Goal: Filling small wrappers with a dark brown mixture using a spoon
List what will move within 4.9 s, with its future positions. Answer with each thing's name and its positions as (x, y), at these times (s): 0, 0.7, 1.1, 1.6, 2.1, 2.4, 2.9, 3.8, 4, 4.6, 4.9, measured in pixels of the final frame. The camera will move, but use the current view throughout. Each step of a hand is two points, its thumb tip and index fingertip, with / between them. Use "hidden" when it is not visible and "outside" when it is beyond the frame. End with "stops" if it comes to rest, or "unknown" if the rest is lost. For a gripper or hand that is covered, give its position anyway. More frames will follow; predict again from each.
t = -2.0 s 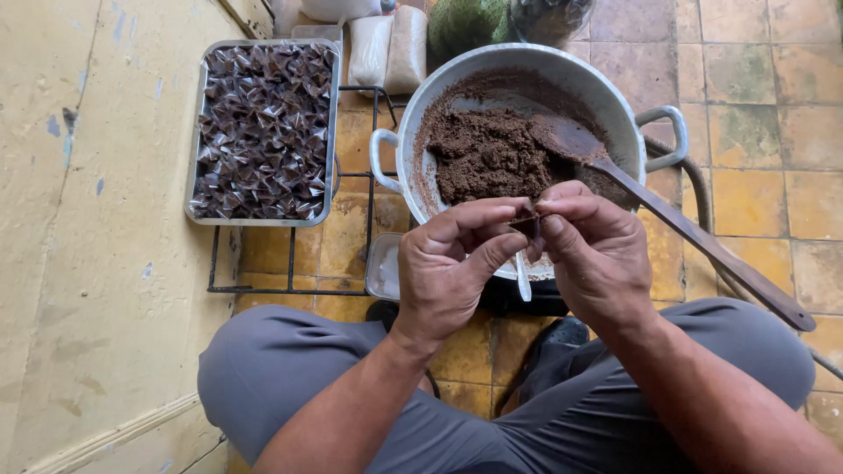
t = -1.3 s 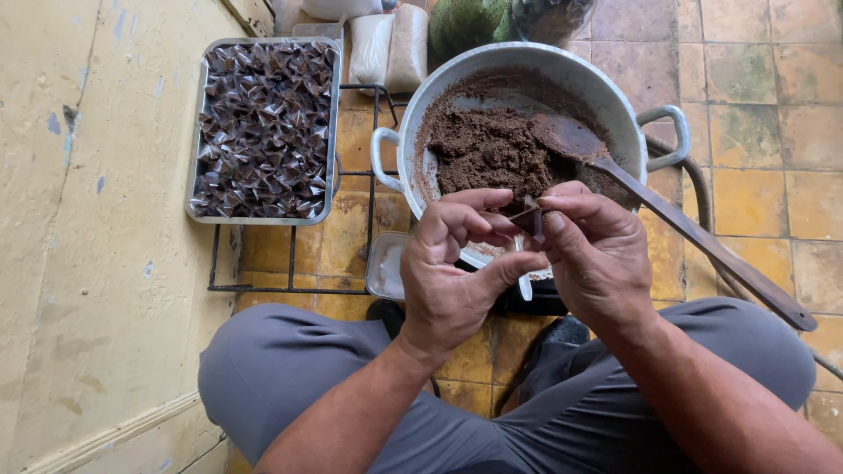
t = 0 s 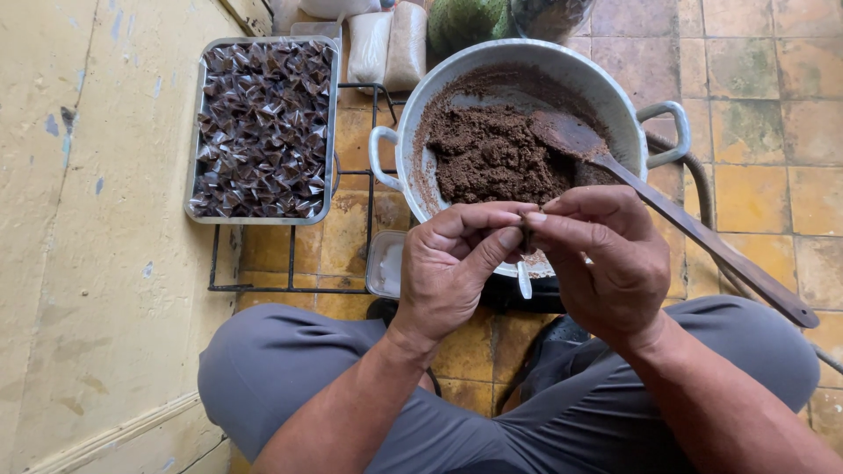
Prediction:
small filled triangular packet: (528, 232) (530, 239) (532, 226) (530, 232) (530, 234) (528, 234) (531, 242) (501, 224) (384, 166) (220, 147) hidden
left hand: (523, 230)/(520, 218) (527, 234)/(524, 221) (520, 228)/(519, 217) (523, 240)/(519, 226) (525, 245)/(518, 233) (523, 246)/(517, 233) (520, 254)/(516, 240) (485, 230)/(484, 219) (370, 181)/(359, 166) (223, 147)/(222, 143) (235, 139)/(233, 133)
right hand: (537, 226)/(532, 219) (539, 225)/(533, 219) (551, 227)/(554, 195) (542, 234)/(544, 213) (540, 242)/(539, 224) (535, 244)/(538, 227) (549, 253)/(548, 223) (559, 230)/(548, 186) (568, 222)/(566, 185) (584, 242)/(585, 205) (586, 250)/(588, 212)

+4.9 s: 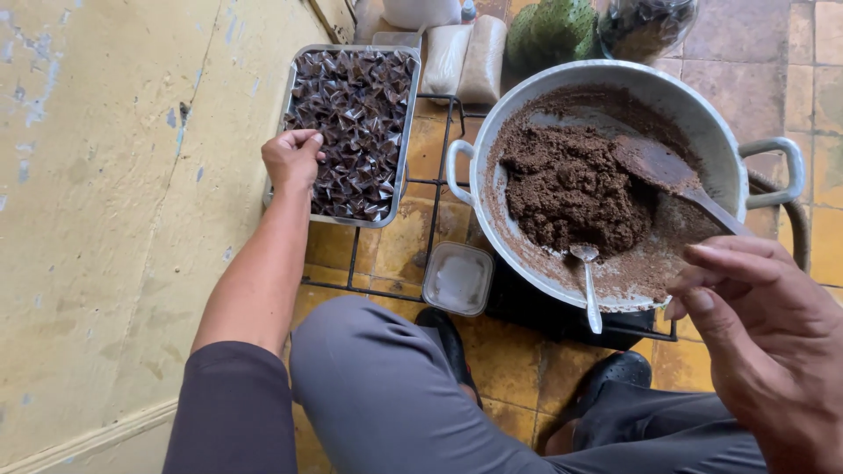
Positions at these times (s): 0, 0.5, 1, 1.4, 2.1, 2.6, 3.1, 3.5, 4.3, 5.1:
clear plastic wrapper: hidden hidden hidden hidden hidden (460, 281) (455, 278) (554, 263) (608, 283) (522, 234)
left hand: (320, 138)/(318, 132) (330, 173)/(330, 173) (453, 278)/(438, 280) (449, 269)/(452, 275) (452, 282)/(454, 278) (455, 276)/(453, 279) (446, 269)/(450, 281) (535, 281)/(539, 296) (587, 286)/(576, 282) (508, 237)/(506, 238)
right hand: (691, 292)/(698, 252) (742, 268)/(757, 263) outside (808, 274)/(827, 252) (775, 286)/(787, 262) (760, 296)/(771, 266) (735, 298)/(746, 265) (647, 325)/(656, 260) (638, 297)/(656, 245) (586, 342)/(584, 306)

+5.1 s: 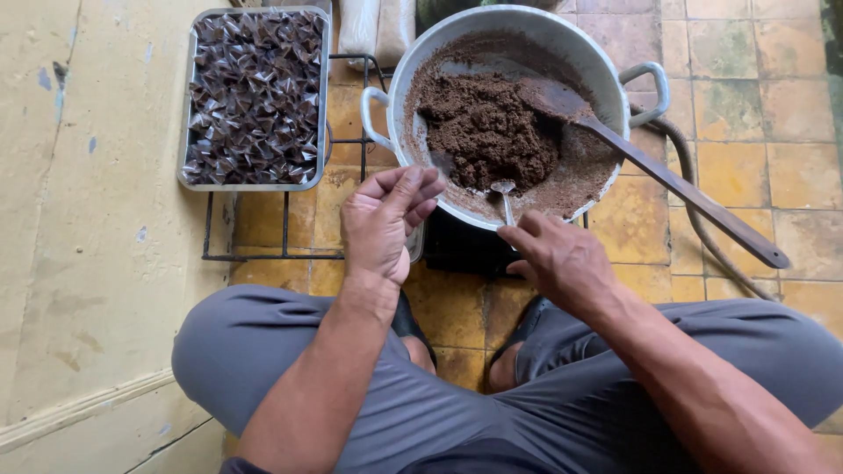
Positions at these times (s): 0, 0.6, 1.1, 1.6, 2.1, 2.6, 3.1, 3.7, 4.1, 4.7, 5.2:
metal spoon: (507, 211) (519, 188) (515, 184) (512, 169) (514, 170) (515, 176) (515, 178) (511, 183) (513, 173) (515, 183) (521, 172)
left hand: (421, 168)/(421, 172) (409, 164)/(410, 168) (405, 161)/(406, 165) (405, 159)/(408, 164) (408, 158)/(409, 163) (413, 160)/(414, 164) stops
right hand: (510, 267)/(504, 233) (523, 197)/(523, 189) (524, 190)/(520, 186) (520, 185)/(516, 183) (526, 184)/(523, 185) (527, 183)/(525, 186) (528, 185)/(522, 182) (523, 189)/(518, 187) (523, 184)/(519, 184) (524, 184)/(522, 186) (533, 184)/(530, 182)

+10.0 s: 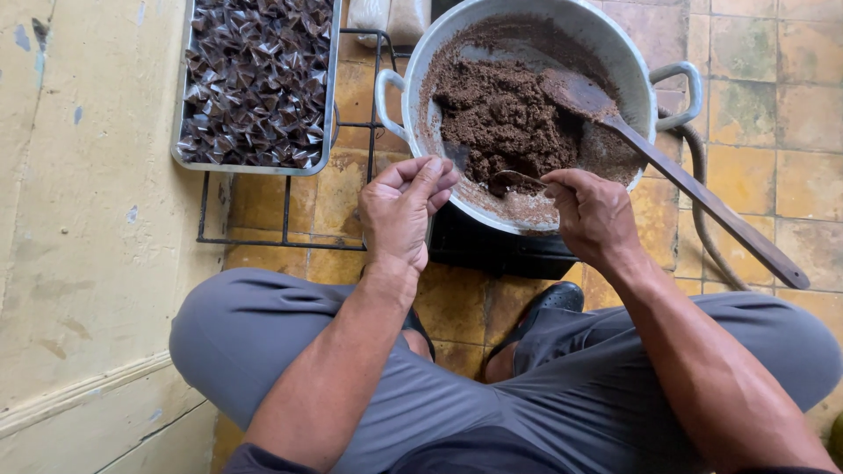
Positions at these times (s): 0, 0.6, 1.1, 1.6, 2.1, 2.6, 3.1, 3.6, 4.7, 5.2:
clear plastic wrapper: (452, 157) (456, 159) (481, 167) (493, 174) (488, 171) (483, 165) (484, 167) (481, 163) (459, 152) (472, 161)
metal spoon: (539, 182) (565, 173) (616, 149) (611, 160) (590, 158) (559, 166) (556, 174) (559, 178) (522, 188) (500, 221)
left hand: (439, 161)/(437, 162) (447, 166)/(441, 157) (477, 178)/(470, 167) (480, 181)/(488, 172) (469, 177)/(484, 172) (461, 172)/(481, 169) (463, 176)/(487, 170) (460, 169)/(479, 168) (437, 160)/(456, 154) (447, 166)/(469, 160)
right hand: (552, 184)/(544, 185) (598, 163)/(582, 166) (677, 145)/(657, 148) (646, 174)/(625, 174) (612, 202)/(598, 199) (600, 217)/(583, 214) (608, 218)/(592, 217) (640, 211)/(623, 213) (531, 211)/(526, 211) (540, 237)/(539, 224)

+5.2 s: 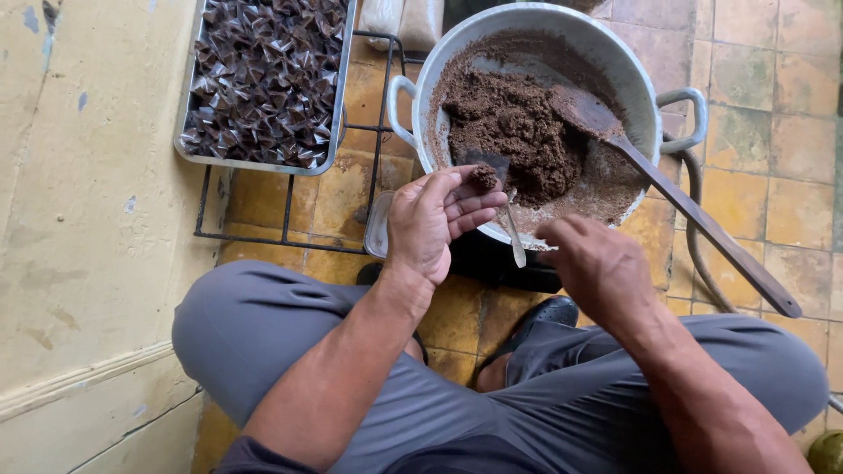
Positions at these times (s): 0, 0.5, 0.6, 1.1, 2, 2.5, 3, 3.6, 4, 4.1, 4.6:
clear plastic wrapper: (485, 172) (495, 177) (495, 180) (498, 182) (519, 201) (533, 223) (538, 230) (540, 236) stops
left hand: (459, 176)/(481, 172) (468, 179)/(489, 177) (468, 180)/(489, 178) (471, 182)/(492, 181) (494, 201)/(517, 199) (511, 217)/(534, 218) (513, 223)/(536, 222) (516, 226)/(539, 226) (556, 264)/(557, 213) (565, 287)/(558, 213) (567, 261)/(552, 212)
right hand: (545, 252)/(545, 239) (572, 236)/(604, 266) (554, 253)/(564, 266) (547, 254)/(565, 266) (569, 226)/(580, 189) (568, 237)/(572, 201) (568, 238)/(565, 226) (564, 241)/(559, 238) (573, 237)/(575, 230) (575, 236)/(577, 229) (570, 241)/(574, 235)

